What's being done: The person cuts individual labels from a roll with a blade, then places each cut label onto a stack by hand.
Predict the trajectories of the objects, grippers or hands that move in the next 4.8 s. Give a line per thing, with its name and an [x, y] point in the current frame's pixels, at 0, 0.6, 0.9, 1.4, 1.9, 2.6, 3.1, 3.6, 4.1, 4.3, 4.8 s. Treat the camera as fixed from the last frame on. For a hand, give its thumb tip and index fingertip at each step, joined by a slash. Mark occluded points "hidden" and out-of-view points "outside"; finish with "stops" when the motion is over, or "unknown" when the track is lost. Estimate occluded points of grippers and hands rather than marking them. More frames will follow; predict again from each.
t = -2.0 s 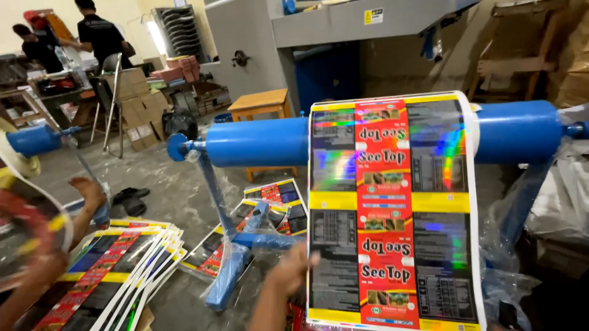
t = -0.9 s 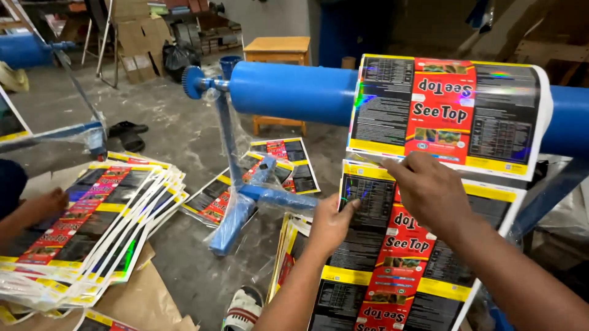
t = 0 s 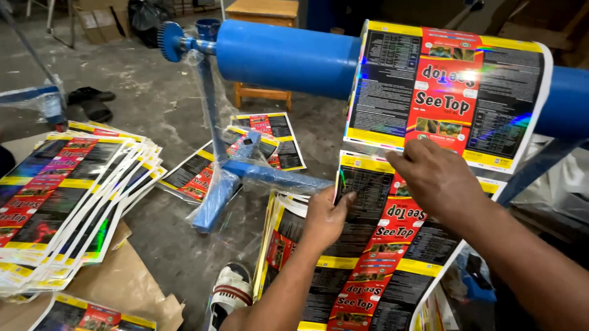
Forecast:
thin metal cutting blade: [383, 154] [444, 165] [468, 171] [502, 180] [513, 202] [362, 294] [385, 264] [420, 262] [454, 260] [452, 205] [376, 139]
roll of See Top labels on blue roller: [449, 87] [449, 87] [449, 87] [449, 87] [449, 87] [449, 87] [453, 69] [480, 62] [464, 65] [469, 68] [454, 87]
See Top label sheet: [382, 262] [388, 250] [390, 250] [392, 249] [370, 225] [362, 267] [419, 291] stops
See Top label sheet: hidden hidden hidden hidden hidden hidden [415, 102] [418, 138] [403, 189] [401, 213] [390, 248]
left hand: [353, 194]/[353, 194] [355, 192]/[354, 192] [354, 192]/[353, 193] [356, 192]/[354, 194] [290, 206]/[291, 199] [338, 244]/[319, 233] [354, 123]/[353, 126] [348, 206]/[351, 196] [366, 123]/[367, 126] [367, 143]/[368, 145] [364, 190]/[361, 193]
right hand: [409, 179]/[390, 155] [475, 192]/[455, 167] [497, 198]/[480, 171] [522, 212]/[506, 180] [526, 224]/[529, 215] [374, 294]/[375, 294] [399, 270]/[404, 273] [511, 291]/[484, 296] [471, 271]/[464, 257] [471, 224]/[466, 210] [402, 158]/[389, 141]

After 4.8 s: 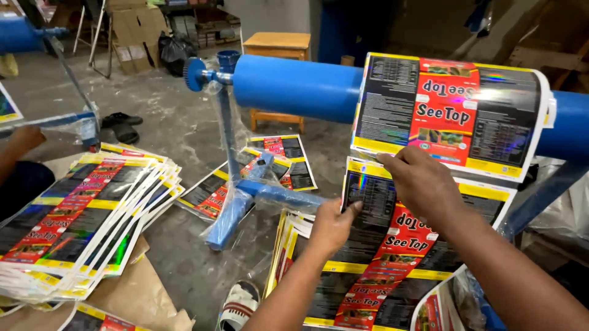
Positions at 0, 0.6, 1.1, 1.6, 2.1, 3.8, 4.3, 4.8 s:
thin metal cutting blade: [370, 155] [366, 170] [423, 182] [488, 193] [516, 199] hidden hidden [419, 264]
roll of See Top labels on blue roller: [449, 106] [449, 106] [449, 106] [449, 106] [449, 106] [449, 104] [449, 100] [448, 93]
See Top label sheet: [391, 262] [378, 268] [386, 259] [389, 266] [390, 267] [362, 289] stops
See Top label sheet: hidden hidden hidden hidden hidden [427, 133] [414, 173] [403, 205]
left hand: [362, 203]/[360, 207] [355, 215]/[354, 219] [356, 217]/[351, 225] [355, 214]/[355, 222] [354, 213]/[358, 217] [354, 145]/[359, 147] [341, 225]/[346, 218] [359, 135]/[361, 142]
right hand: [395, 173]/[382, 157] [397, 190]/[377, 172] [453, 206]/[434, 183] [518, 223]/[497, 196] [544, 232]/[525, 202] unknown

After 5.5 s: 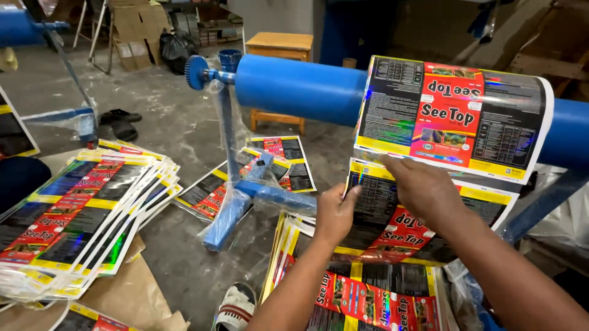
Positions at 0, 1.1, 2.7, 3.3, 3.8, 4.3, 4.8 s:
thin metal cutting blade: [372, 157] [438, 179] [359, 325] [360, 296] [385, 288] [418, 277] [423, 176]
roll of See Top labels on blue roller: [453, 106] [453, 106] [453, 106] [454, 102] [457, 97] [459, 100] [473, 107]
See Top label sheet: [410, 225] [406, 221] [363, 295] [366, 304] stops
See Top label sheet: hidden hidden hidden [439, 119] [426, 156] [423, 192] [425, 225]
left hand: [359, 187]/[354, 198] [357, 194]/[350, 208] [320, 306]/[314, 298] [364, 133]/[369, 139] [350, 201]/[355, 200] [375, 135]/[379, 140] [376, 191]/[374, 195]
right hand: [402, 178]/[385, 155] [482, 213]/[459, 181] [376, 326]/[377, 328] [371, 301]/[372, 303] unknown

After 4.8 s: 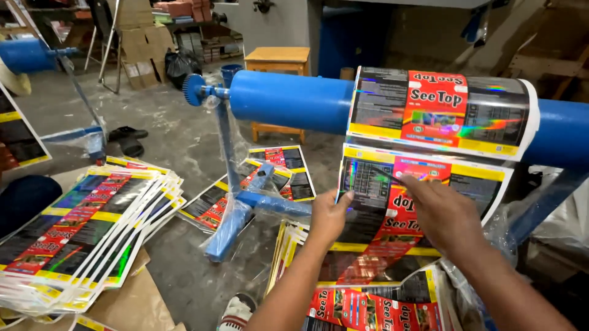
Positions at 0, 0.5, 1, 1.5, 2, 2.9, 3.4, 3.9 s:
thin metal cutting blade: [391, 177] [353, 168] [348, 175] [349, 178] [349, 179] [363, 181] [419, 185] [486, 198]
roll of See Top labels on blue roller: [440, 109] [427, 117] stops
See Top label sheet: [400, 225] [381, 246] [373, 246] [371, 244] [370, 246] [371, 242] [380, 236] [391, 236]
left hand: [352, 193]/[352, 197] [344, 221]/[343, 225] [341, 225]/[341, 228] [340, 226]/[341, 230] [339, 227]/[340, 232] [340, 228]/[339, 235] [343, 225]/[338, 238] [343, 224]/[344, 232]
right hand: [410, 195]/[404, 177] [383, 187]/[367, 168] [380, 198]/[359, 174] [378, 200]/[359, 177] [380, 203]/[358, 177] [391, 199]/[375, 181] [449, 212]/[429, 185] [508, 235]/[496, 200]

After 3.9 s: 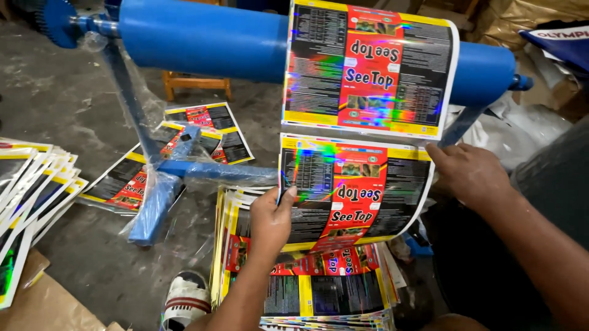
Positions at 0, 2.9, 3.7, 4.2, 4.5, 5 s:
thin metal cutting blade: [423, 145] [357, 221] [314, 140] [313, 150] stops
roll of See Top labels on blue roller: [371, 64] [389, 49] [378, 77] stops
See Top label sheet: [354, 198] [308, 271] stops
See Top label sheet: hidden [358, 168] [359, 200] [357, 208] stops
left hand: [294, 188]/[295, 197] [302, 118]/[304, 121] [308, 185]/[307, 184] [307, 193]/[304, 194] stops
right hand: [441, 177]/[432, 147] [377, 224]/[370, 217] [330, 151]/[328, 141] [342, 167]/[326, 149] [338, 173]/[321, 151] [342, 168]/[323, 150]

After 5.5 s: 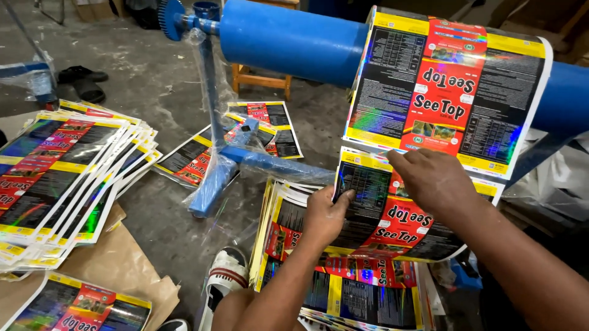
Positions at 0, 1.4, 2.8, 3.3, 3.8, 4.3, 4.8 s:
thin metal cutting blade: [384, 154] [533, 187] hidden hidden [400, 234] [403, 148] [373, 157]
roll of See Top labels on blue roller: [448, 87] [448, 87] [474, 70] [482, 64] [464, 66] [482, 82] [458, 97]
See Top label sheet: [405, 211] [420, 206] [350, 250] stops
See Top label sheet: hidden hidden [440, 106] [427, 151] [411, 167] [423, 212] [414, 237]
left hand: [353, 192]/[351, 195] [344, 190]/[344, 191] [365, 127]/[363, 129] [356, 181]/[359, 168] [363, 126]/[359, 134] [364, 194]/[360, 195] [354, 223]/[350, 223]
right hand: [409, 178]/[394, 154] [553, 210]/[546, 192] unknown

